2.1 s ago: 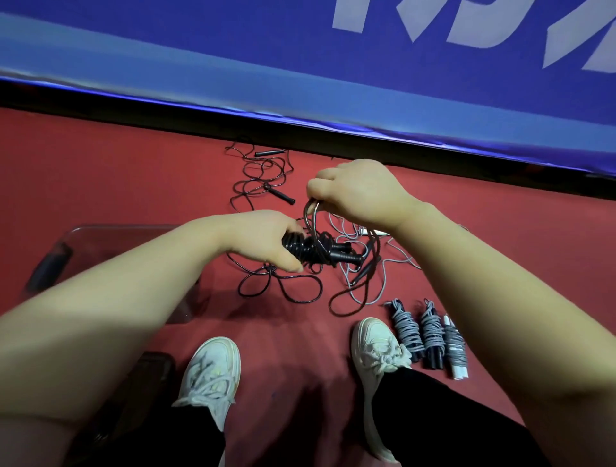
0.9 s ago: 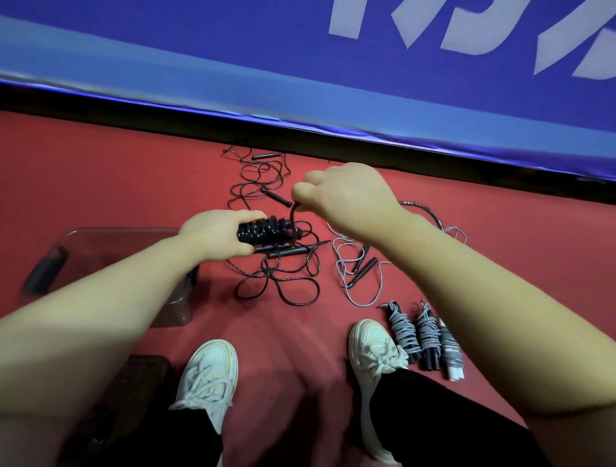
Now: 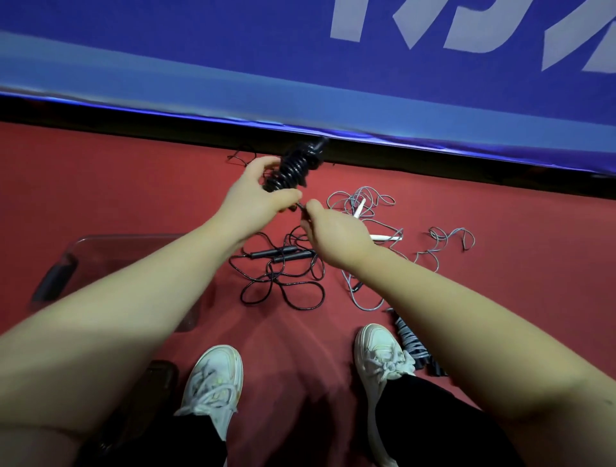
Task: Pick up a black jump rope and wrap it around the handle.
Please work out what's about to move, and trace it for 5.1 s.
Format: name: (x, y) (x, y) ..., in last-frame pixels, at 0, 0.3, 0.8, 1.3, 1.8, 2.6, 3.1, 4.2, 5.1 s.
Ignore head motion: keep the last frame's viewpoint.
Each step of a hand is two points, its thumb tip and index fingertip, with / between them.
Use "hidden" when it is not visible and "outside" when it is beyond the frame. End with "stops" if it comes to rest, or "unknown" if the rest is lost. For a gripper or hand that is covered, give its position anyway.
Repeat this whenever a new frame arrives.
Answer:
black jump rope: (292, 168) (284, 199) (296, 258) (289, 182) (284, 179) (323, 156) (313, 147) (309, 158) (296, 168)
left hand: (304, 193)/(289, 159) (278, 222)/(280, 179) (276, 286)/(292, 273) (297, 194)/(305, 207) (287, 179)/(284, 156) (323, 178)/(321, 109) (320, 155)/(314, 103) (301, 170)/(316, 110) (293, 176)/(308, 116)
right hand: (303, 215)/(310, 210) (306, 206)/(309, 199) (304, 232)/(316, 230) (306, 197)/(310, 191) (307, 207)/(311, 192) (358, 133)/(365, 131) (353, 146)/(342, 147) (345, 120)/(330, 109) (344, 145)/(331, 124)

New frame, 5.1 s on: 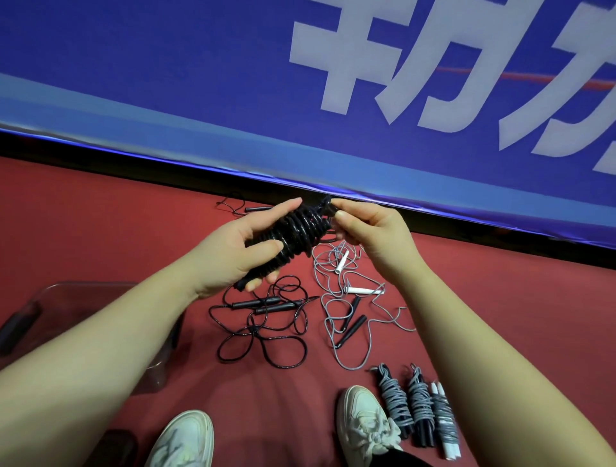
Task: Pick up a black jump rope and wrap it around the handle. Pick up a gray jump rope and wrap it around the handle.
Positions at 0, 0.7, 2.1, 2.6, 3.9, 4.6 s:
black jump rope: (291, 236) (297, 237) (327, 232) (410, 251) (368, 406) hidden
left hand: (288, 245)/(306, 193) (282, 251)/(314, 206) (320, 256)/(317, 216) (400, 270)/(397, 227) (307, 345)/(307, 341) (298, 311)/(299, 314)
right hand: (336, 216)/(325, 198) (329, 226)/(311, 210) (330, 235)/(340, 213) (398, 243)/(402, 235) (369, 382)/(386, 367) (330, 340)/(336, 336)

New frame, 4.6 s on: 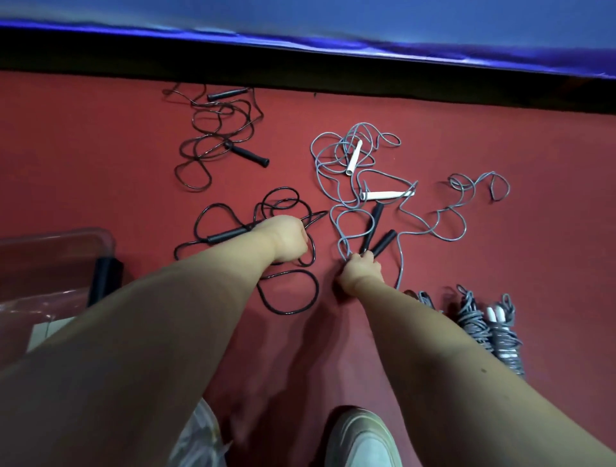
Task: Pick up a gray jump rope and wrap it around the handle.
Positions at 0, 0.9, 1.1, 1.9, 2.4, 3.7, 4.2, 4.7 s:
gray jump rope with black handles: (375, 237) (355, 258) (345, 267) outside outside outside (157, 119) (240, 166)
left hand: (298, 243)/(300, 245) (306, 250)/(306, 253) (295, 252)/(297, 257) (283, 179)/(295, 121) (381, 113)/(387, 74) (122, 39)/outside (197, 122)/(194, 137) (311, 211)/(254, 192)
right hand: (348, 269)/(355, 260) (348, 261)/(341, 244) (356, 266)/(352, 259) (605, 17)/(613, 35) unknown

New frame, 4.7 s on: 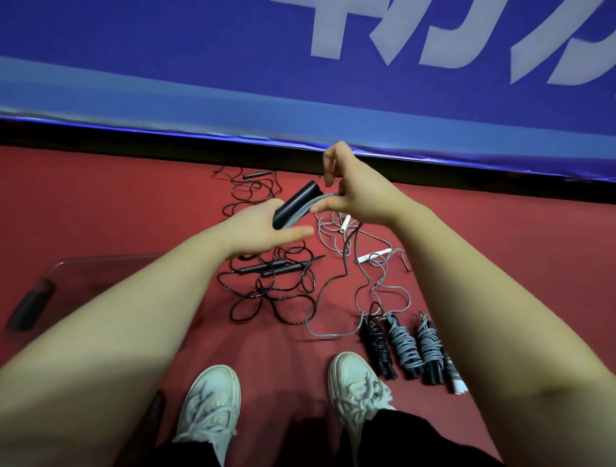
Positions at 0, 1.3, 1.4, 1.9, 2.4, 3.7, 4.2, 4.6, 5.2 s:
gray jump rope with black handles: (287, 212) (280, 232) (273, 235) (280, 241) (278, 222) (288, 220) (283, 226) (247, 197) (249, 181)
left hand: (312, 227)/(290, 223) (305, 240)/(291, 237) (300, 239)/(285, 240) (303, 258)/(289, 258) (304, 234)/(285, 236) (298, 229)/(284, 233) (281, 231)/(270, 226) (268, 197)/(260, 204) (285, 174)/(264, 196)
right hand: (307, 210)/(325, 173) (308, 220)/(299, 189) (309, 226)/(301, 195) (306, 193)/(317, 210) (300, 162)/(299, 191) (319, 193)/(332, 209) (310, 202)/(297, 198) (286, 199)/(275, 189) (302, 191)/(297, 217)

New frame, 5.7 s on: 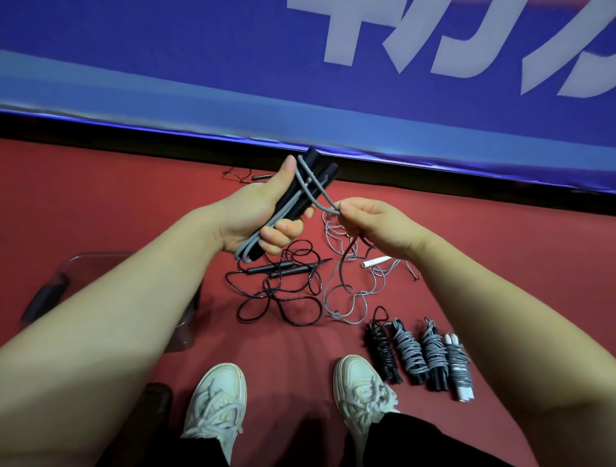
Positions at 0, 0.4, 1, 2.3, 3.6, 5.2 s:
gray jump rope with black handles: (289, 202) (317, 269) (275, 227) (306, 193) (278, 205) (272, 216)
left hand: (296, 155)/(308, 217) (343, 266)/(300, 288) (283, 234)/(271, 244) (330, 214)/(307, 223) (295, 229)/(283, 224) (285, 242)/(280, 239)
right hand: (338, 207)/(328, 221) (326, 247)/(336, 237) (317, 224)/(316, 241) (340, 197)/(352, 224) (317, 216)/(326, 235) (302, 227)/(305, 236)

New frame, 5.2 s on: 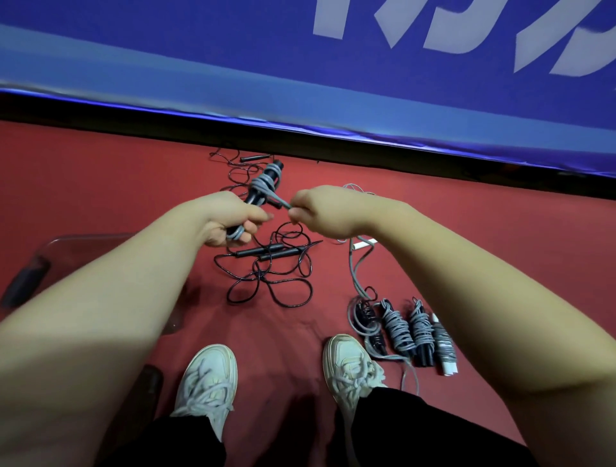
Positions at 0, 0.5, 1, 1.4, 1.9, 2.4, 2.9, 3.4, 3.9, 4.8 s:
gray jump rope with black handles: (258, 195) (300, 160) (326, 261) (280, 217) (289, 171) (326, 271) (278, 223) (276, 157) (318, 193) (292, 199)
right hand: (289, 205)/(292, 215) (302, 199)/(310, 218) (323, 231)/(326, 234) (291, 204)/(307, 215) (296, 215)/(306, 233) (319, 252)/(335, 246) (288, 204)/(304, 215) (287, 196)/(290, 220) (312, 224)/(319, 232) (311, 197)/(313, 208)

